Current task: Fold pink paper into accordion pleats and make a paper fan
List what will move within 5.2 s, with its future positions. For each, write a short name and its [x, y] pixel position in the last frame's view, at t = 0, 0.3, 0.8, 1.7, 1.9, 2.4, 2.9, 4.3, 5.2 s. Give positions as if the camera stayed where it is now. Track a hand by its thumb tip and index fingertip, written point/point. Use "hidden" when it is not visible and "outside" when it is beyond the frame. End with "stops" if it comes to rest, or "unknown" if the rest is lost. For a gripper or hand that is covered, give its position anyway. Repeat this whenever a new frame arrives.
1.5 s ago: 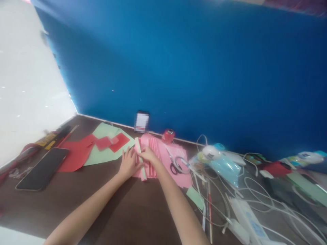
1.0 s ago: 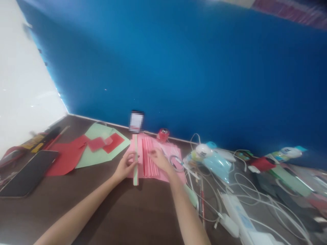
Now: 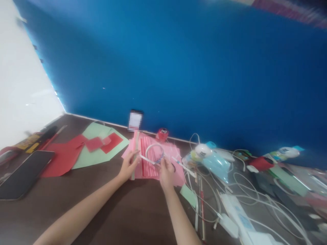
pleated pink paper with green strip: [135, 156] [139, 157] [140, 163] [135, 158] [137, 156] [140, 159] [141, 160] [149, 128] [147, 133]
white tape roll: [155, 154] [153, 156] [151, 160] [147, 154] [148, 155] [153, 164] [154, 165] [151, 158] [153, 156]
left hand: [139, 157]/[141, 152] [143, 162]/[145, 159] [144, 162]/[144, 166] [141, 156]/[140, 161] [142, 155]/[141, 159] [146, 161]/[146, 162] [146, 162]/[146, 164] [153, 133]/[153, 129] [152, 133]/[149, 129]
right hand: [162, 158]/[160, 157] [160, 160]/[157, 158] [163, 162]/[159, 155] [169, 161]/[168, 160] [176, 166]/[176, 160] [159, 169]/[160, 164] [161, 171]/[160, 166] [154, 143]/[152, 143] [149, 142]/[146, 143]

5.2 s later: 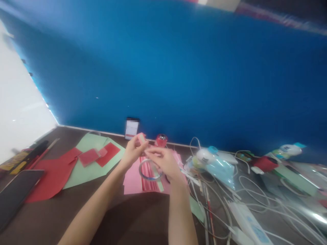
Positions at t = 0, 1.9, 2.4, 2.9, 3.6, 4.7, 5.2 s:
pleated pink paper with green strip: [144, 143] hidden hidden hidden [149, 155] [143, 147] [137, 145]
white tape roll: [151, 169] hidden hidden hidden [147, 161] [150, 165] [155, 162]

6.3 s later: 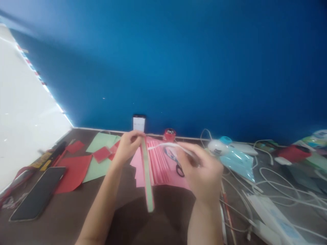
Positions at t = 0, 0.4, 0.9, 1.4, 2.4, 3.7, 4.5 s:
pleated pink paper with green strip: [147, 170] [145, 183] [145, 170] [141, 171] [153, 152] [154, 158] [147, 152]
white tape roll: [176, 153] [176, 151] [172, 160] [155, 163] [150, 175] [151, 181] [151, 173]
left hand: [140, 137]/[145, 137] [153, 142]/[158, 148] [148, 135]/[151, 139] [158, 146]/[162, 151] [149, 140]/[152, 135] [155, 143]/[158, 139] [143, 135]/[145, 131]
right hand: [177, 150]/[176, 145] [177, 147]/[176, 143] [166, 158]/[163, 151] [160, 150]/[156, 150] [154, 145]/[152, 152] [154, 144]/[154, 151] [151, 148]/[150, 148]

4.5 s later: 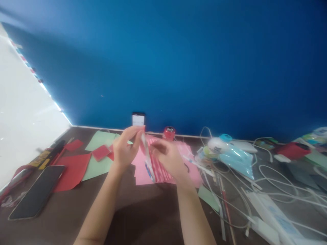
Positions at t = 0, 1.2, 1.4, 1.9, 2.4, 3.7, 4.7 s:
pleated pink paper with green strip: [146, 150] [130, 141] [134, 145] [136, 145] [136, 144] [137, 143] [148, 139]
white tape roll: [150, 171] [159, 164] [160, 163] [166, 162] [167, 162] [171, 158] [178, 156]
left hand: [141, 133]/[144, 128] [110, 121]/[106, 116] [113, 121]/[107, 114] [117, 122]/[111, 115] [118, 121]/[111, 115] [116, 120]/[113, 120] [145, 131]/[147, 128]
right hand: [150, 146]/[149, 146] [142, 169]/[137, 160] [157, 169]/[145, 161] [163, 166]/[151, 158] [163, 165]/[152, 157] [162, 165]/[153, 159] [169, 160]/[163, 152]

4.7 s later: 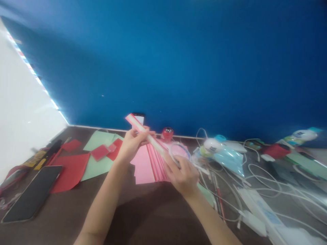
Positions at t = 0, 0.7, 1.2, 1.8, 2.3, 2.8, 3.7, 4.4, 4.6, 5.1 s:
white tape roll: [179, 154] [179, 153] [180, 151] [177, 150] [179, 151] [181, 154] [183, 152] [184, 149] stops
left hand: [149, 131]/[149, 129] [154, 135]/[154, 127] [161, 141]/[155, 127] [161, 145]/[155, 124] [158, 143]/[151, 126] [156, 139]/[152, 126] [155, 133]/[151, 127] [148, 127]/[156, 130] [151, 128]/[157, 128] [164, 142]/[163, 132]

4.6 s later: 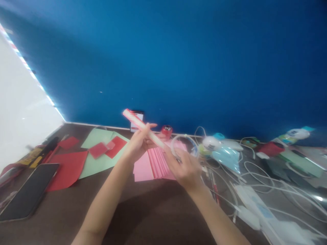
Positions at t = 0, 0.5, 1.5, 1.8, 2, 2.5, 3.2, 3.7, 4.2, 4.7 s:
pleated pink paper with green strip: [150, 134] [147, 131] [137, 129] [144, 130] [139, 138] [148, 165] [140, 161] [147, 163] [141, 159] [136, 153]
white tape roll: [184, 147] [185, 146] [177, 152] [175, 156] [176, 155] [179, 159] [183, 160] [181, 162] [179, 163] [176, 160]
left hand: [151, 125]/[157, 126] [165, 140]/[163, 129] [158, 134]/[157, 125] [151, 131]/[161, 143] [162, 146]/[161, 145] [169, 151]/[169, 157] [170, 151]/[172, 157] [174, 152]/[174, 159] [165, 141]/[168, 140] [152, 132]/[155, 130]
right hand: [172, 153]/[164, 145] [173, 152]/[165, 145] [169, 149]/[172, 141] [172, 147]/[171, 147] [171, 148]/[168, 148] [174, 151]/[169, 149] [175, 152]/[171, 150] [179, 154]/[174, 154] [197, 145]/[196, 134] [183, 152]/[183, 156]

